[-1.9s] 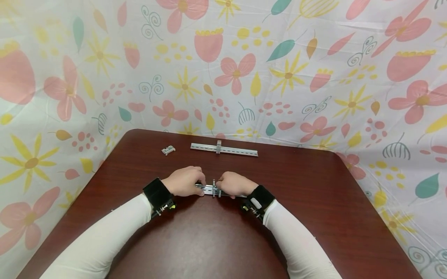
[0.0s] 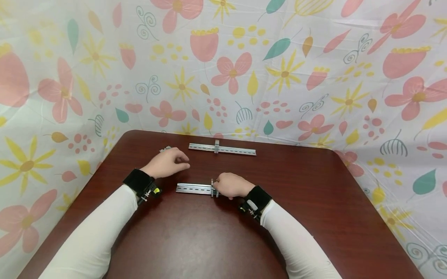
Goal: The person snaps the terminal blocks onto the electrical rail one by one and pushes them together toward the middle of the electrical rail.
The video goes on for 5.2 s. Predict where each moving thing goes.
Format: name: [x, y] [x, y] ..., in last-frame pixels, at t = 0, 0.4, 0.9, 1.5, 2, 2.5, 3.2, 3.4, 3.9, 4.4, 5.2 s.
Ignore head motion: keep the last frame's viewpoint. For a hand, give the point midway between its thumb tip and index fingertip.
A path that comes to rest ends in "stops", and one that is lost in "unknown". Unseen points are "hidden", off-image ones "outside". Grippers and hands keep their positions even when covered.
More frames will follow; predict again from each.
grey terminal block: [166, 148] [166, 148] [167, 150] [167, 151] [167, 157] [167, 158] [168, 159] [168, 159] [168, 159] [173, 157] [181, 157]
left hand: [195, 165] [181, 152] [177, 152] [177, 158] [174, 161] [172, 162] [172, 163] [172, 162] [173, 162] [178, 160] [187, 161]
right hand: [225, 189] [225, 188] [225, 188] [225, 188] [225, 188] [225, 188] [224, 188] [223, 187] [223, 187] [223, 186] [224, 179]

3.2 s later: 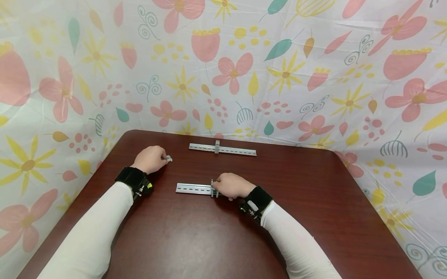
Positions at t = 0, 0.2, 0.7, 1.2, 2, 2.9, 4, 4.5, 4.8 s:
grey terminal block: [168, 159] [168, 159] [169, 159] [174, 157] [182, 157] [197, 162] [208, 168] stops
left hand: [172, 163] [172, 162] [173, 162] [179, 160] [188, 161] [202, 166] [212, 173] [213, 173] [215, 167]
right hand: [225, 188] [224, 187] [223, 188] [223, 186] [224, 179] [225, 172] [220, 171] stops

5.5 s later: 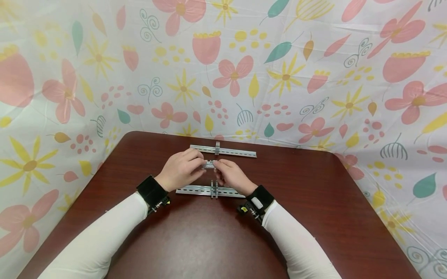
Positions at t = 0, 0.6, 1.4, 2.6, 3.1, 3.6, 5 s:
grey terminal block: [209, 164] [209, 162] [212, 156] [214, 160] [216, 161] [220, 161] [221, 171]
left hand: [212, 168] [211, 165] [213, 160] [217, 168] [217, 167] [217, 174] [213, 192]
right hand: [222, 167] [223, 165] [222, 165] [224, 167] [227, 166] [232, 163] [229, 173]

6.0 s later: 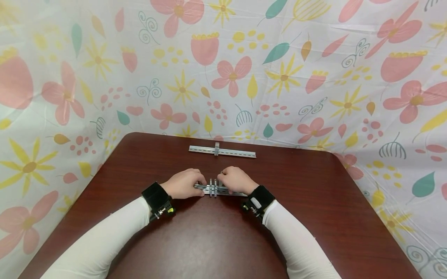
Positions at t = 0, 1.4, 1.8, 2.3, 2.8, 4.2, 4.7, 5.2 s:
right hand: [229, 181] [230, 186] [230, 186] [229, 187] [228, 189] [228, 188] [228, 186] [228, 190]

